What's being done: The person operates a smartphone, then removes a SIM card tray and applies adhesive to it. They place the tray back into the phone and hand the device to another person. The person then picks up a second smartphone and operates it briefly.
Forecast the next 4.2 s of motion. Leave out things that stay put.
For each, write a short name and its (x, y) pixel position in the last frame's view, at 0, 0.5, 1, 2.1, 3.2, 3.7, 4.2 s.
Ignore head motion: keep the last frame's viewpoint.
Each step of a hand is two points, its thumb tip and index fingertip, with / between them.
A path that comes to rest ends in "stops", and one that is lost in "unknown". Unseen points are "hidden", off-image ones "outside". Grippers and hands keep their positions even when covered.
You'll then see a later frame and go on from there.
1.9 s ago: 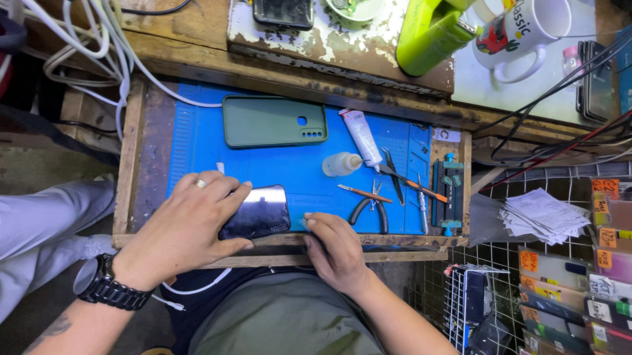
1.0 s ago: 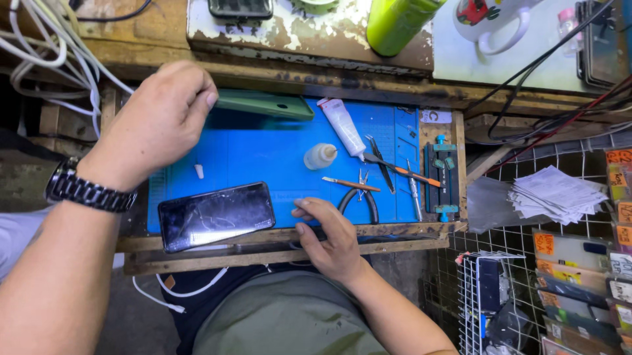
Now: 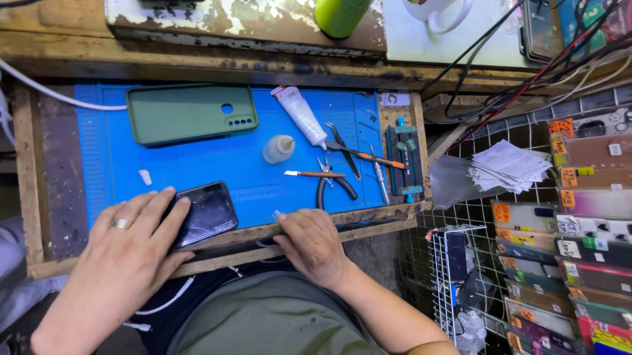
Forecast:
black smartphone: (180, 221) (152, 228) outside (197, 307) (135, 285) (159, 277) (164, 272)
left hand: (187, 253)/(180, 199) (153, 264)/(130, 191) (75, 334)/(6, 274) (202, 338)/(193, 272) (117, 273)/(123, 237) (141, 261)/(149, 231) (137, 259)/(149, 230)
right hand: (278, 238)/(280, 215) (286, 235)/(296, 213) (270, 245)/(286, 218) (279, 263)/(276, 209) (225, 297)/(235, 295) (215, 297)/(236, 292) (214, 308)/(234, 287)

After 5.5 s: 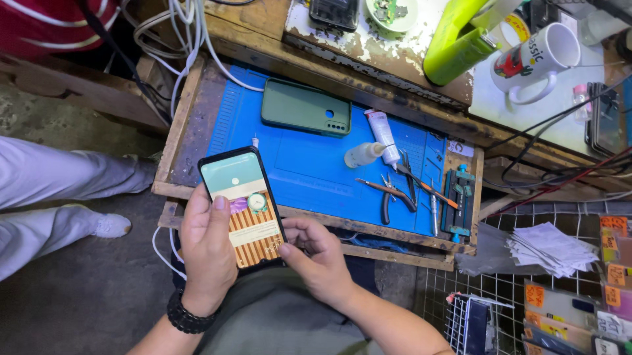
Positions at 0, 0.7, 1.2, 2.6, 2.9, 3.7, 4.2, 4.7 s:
black smartphone: (243, 209) (267, 210) (244, 209) (235, 201) (242, 206) (232, 210) (125, 211) (56, 242)
left hand: (221, 195)/(230, 173) (225, 235)/(220, 222) (267, 250)/(226, 186) (271, 234)/(188, 187) (229, 226)/(215, 186) (222, 230)/(204, 194) (108, 226)/(91, 197) (44, 268)/(3, 242)
right hand: (286, 249)/(282, 229) (302, 230)/(293, 202) (310, 194)/(275, 176) (271, 204)/(249, 192) (275, 193)/(251, 185) (254, 208)/(241, 196) (280, 198)/(273, 180) (318, 126)/(300, 126)

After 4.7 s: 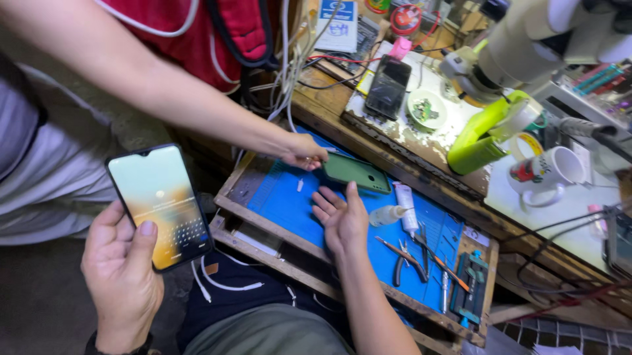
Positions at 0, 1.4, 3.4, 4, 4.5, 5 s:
black smartphone: (161, 207) (270, 245) hidden hidden hidden hidden
green phone case: (354, 173) (297, 236) hidden hidden hidden hidden
small clear dropper bottle: (385, 216) (385, 216) (385, 216) (487, 212) (514, 189) (514, 189)
small teal pry pick: hidden hidden (383, 272) (437, 251) (480, 235) hidden
left hand: (148, 221)/(133, 196) (255, 249)/(257, 216) unknown
right hand: (354, 183)/(339, 181) (309, 231)/(298, 214) (366, 265)/(374, 253) (476, 209)/(503, 205) (471, 220)/(482, 216) (367, 289)/(390, 273)

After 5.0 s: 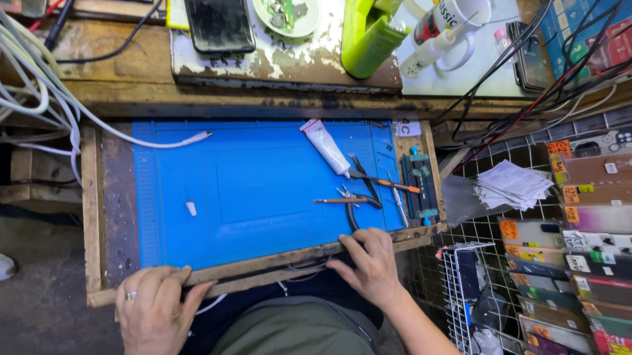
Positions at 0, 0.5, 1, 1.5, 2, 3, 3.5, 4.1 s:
white glue tube: (326, 146) (326, 146) (326, 146) (326, 146) (326, 146) (233, 263) (191, 284) (223, 276)
small white glue cap: (191, 208) (191, 208) (191, 208) (191, 208) (191, 208) (191, 208) (210, 205) (263, 227)
left hand: (206, 287)/(186, 272) (205, 284)/(185, 272) (173, 277)/(164, 255) (132, 252)/(126, 234) (189, 262)/(191, 239) (231, 287)/(219, 248) (203, 295)/(188, 267) (231, 295)/(220, 265)
right hand: (330, 264)/(344, 236) (338, 254)/(343, 234) (339, 248)/(344, 233) (335, 254)/(341, 240) (342, 249)/(346, 228) (251, 264)/(235, 250) (222, 214)/(213, 206) (269, 232)/(258, 216)

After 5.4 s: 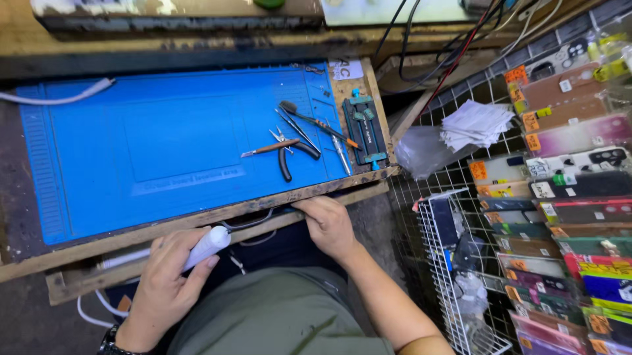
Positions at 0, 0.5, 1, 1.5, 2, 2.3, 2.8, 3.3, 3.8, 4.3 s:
white glue tube: (202, 249) (208, 241) (260, 245) (264, 240) (269, 243) (265, 248) (267, 252) (250, 263) (259, 268) (259, 268)
small white glue cap: hidden hidden hidden hidden hidden hidden hidden (330, 209) (309, 225) (306, 229)
shallow wooden storage drawer: (217, 237) (232, 238) stops
blue cleaning rag: hidden (304, 203) (304, 202) (283, 209) (301, 213) (306, 214) (298, 215) (296, 209) stops
left hand: (211, 259)/(207, 233) (219, 253)/(214, 226) (265, 259)/(262, 232) (268, 252)/(263, 226) (276, 257)/(273, 231) (278, 261)/(273, 235) (272, 267)/(266, 243) (261, 275)/(260, 246) (273, 281)/(272, 251) (273, 281)/(273, 252)
right hand: (309, 212)/(298, 205) (301, 211)/(297, 200) (305, 200)/(307, 200) (298, 224)/(290, 216) (306, 226)/(304, 221) (307, 229)/(305, 223) (315, 221)/(315, 216) (322, 214)/(318, 199) (313, 228)/(308, 219) (312, 230)/(306, 221)

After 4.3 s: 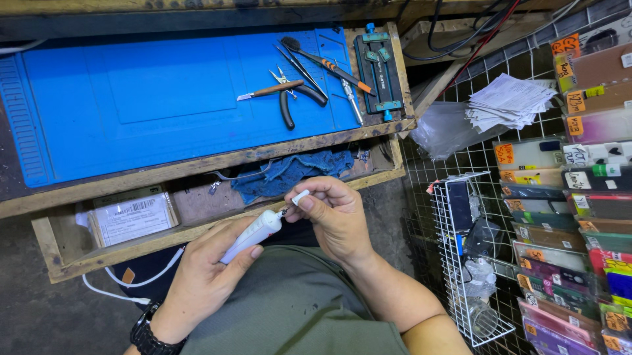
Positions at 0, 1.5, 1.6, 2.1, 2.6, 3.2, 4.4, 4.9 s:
white glue tube: (250, 237) (251, 247) (252, 246) (252, 249) (254, 247) (252, 242) (255, 231) (250, 235)
small white glue cap: (300, 197) (305, 211) (305, 211) (303, 214) (298, 216) (296, 215) (305, 208) (311, 210)
left hand: (260, 251)/(262, 220) (258, 259)/(265, 232) (258, 259)/(265, 233) (259, 262)/(262, 239) (258, 265)/(250, 228) (257, 263)/(246, 225) (236, 248)/(237, 223) (236, 251)/(233, 224)
right hand: (308, 200)/(302, 188) (308, 215)/(300, 209) (308, 216)/(301, 210) (306, 218)/(300, 214) (300, 222)/(294, 215) (315, 218)/(301, 189) (316, 206)/(313, 203) (330, 211)/(309, 191)

